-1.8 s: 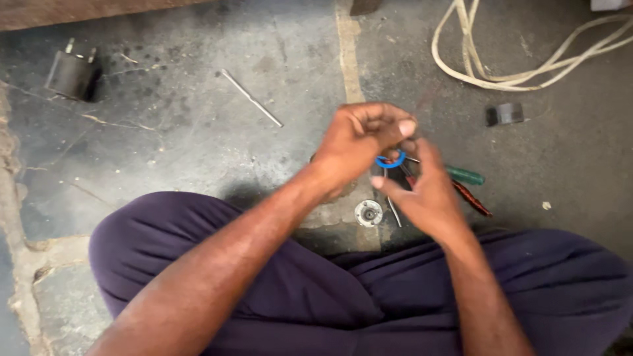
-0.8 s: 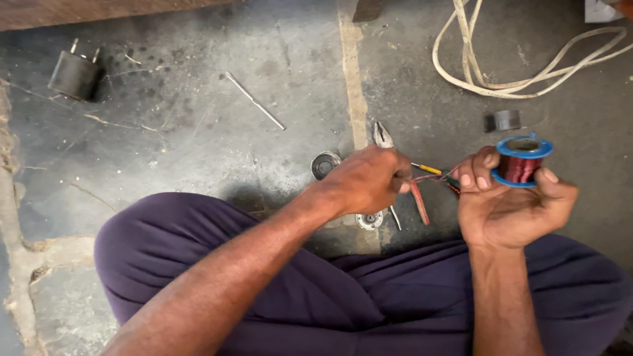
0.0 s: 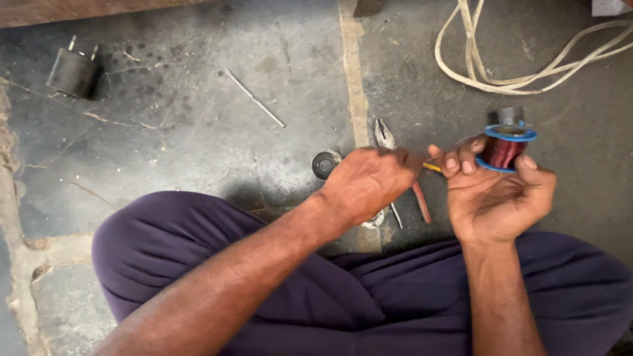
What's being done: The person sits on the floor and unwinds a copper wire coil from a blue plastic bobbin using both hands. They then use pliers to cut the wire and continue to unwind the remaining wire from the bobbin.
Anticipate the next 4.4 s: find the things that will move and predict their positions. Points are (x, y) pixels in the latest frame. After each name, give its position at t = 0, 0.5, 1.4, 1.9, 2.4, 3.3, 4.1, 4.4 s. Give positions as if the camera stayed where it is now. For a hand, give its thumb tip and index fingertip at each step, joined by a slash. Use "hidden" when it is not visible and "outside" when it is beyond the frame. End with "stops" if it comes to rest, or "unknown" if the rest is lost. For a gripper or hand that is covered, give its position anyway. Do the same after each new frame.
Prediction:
blue plastic bobbin of copper wire: (504, 148) (491, 155) (391, 204) (406, 198) (401, 208) (395, 192) (452, 154) (484, 159)
loose bundle of copper wire: (425, 158) (431, 158) (401, 137) (412, 136) (409, 144) (404, 129) (402, 102) (424, 156)
left hand: (395, 176)/(408, 161) (422, 169)/(421, 151) (396, 110)/(411, 118) (408, 108)/(438, 99) (408, 113)/(432, 115) (403, 110)/(422, 107) (397, 111)/(407, 104) (411, 163)/(417, 154)
right hand: (530, 166)/(480, 163) (519, 173)/(478, 158) (389, 183)/(386, 193) (409, 180)/(391, 190) (403, 185)/(389, 204) (408, 169)/(389, 184) (473, 146)/(450, 147) (516, 155)/(481, 160)

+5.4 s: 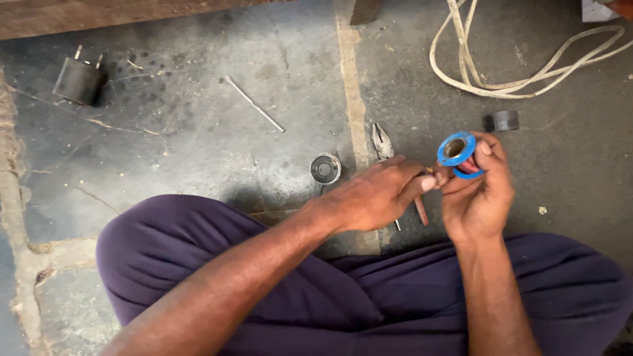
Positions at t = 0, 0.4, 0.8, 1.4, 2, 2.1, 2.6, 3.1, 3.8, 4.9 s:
blue plastic bobbin of copper wire: (461, 156) (465, 166) (465, 162) (381, 196) (396, 181) (387, 184) (394, 165) (384, 178) (392, 176) (405, 154)
loose bundle of copper wire: (433, 172) (434, 178) (432, 174) (398, 143) (395, 129) (404, 127) (411, 127) (412, 135) (421, 135) (483, 141)
left hand: (422, 182)/(421, 182) (425, 177)/(429, 184) (428, 177)/(422, 190) (385, 115)/(393, 139) (392, 127)/(413, 130) (398, 128)/(420, 126) (411, 138)/(422, 131) (416, 145)/(423, 137) (417, 147)/(426, 144) (413, 177)/(409, 155)
right hand: (486, 147)/(468, 142) (495, 154)/(471, 151) (497, 154)/(471, 150) (383, 177)/(379, 182) (382, 171)/(386, 167) (386, 168)/(389, 159) (392, 171)/(387, 155) (391, 164)/(394, 153) (404, 164)/(396, 151) (485, 150)/(475, 145)

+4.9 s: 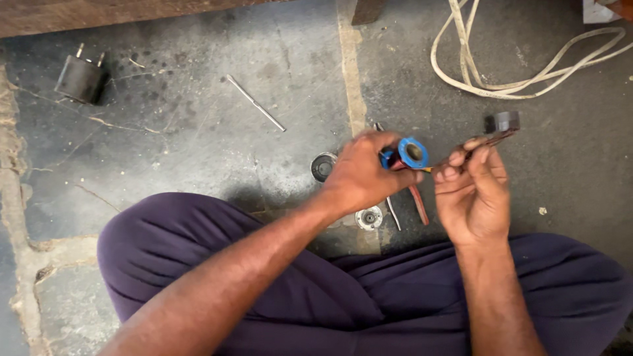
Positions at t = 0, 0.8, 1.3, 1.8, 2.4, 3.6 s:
blue plastic bobbin of copper wire: (405, 155) (350, 132) (358, 140) (358, 140) (358, 140) hidden
loose bundle of copper wire: (483, 143) hidden hidden (441, 143) (434, 153) (384, 119)
left hand: (413, 179)/(409, 157) (333, 130)/(344, 115) (349, 127)/(348, 90) (441, 167)/(449, 132) (425, 156)/(442, 148) (386, 115)/(396, 119)
right hand: (484, 153)/(474, 147) outside unknown

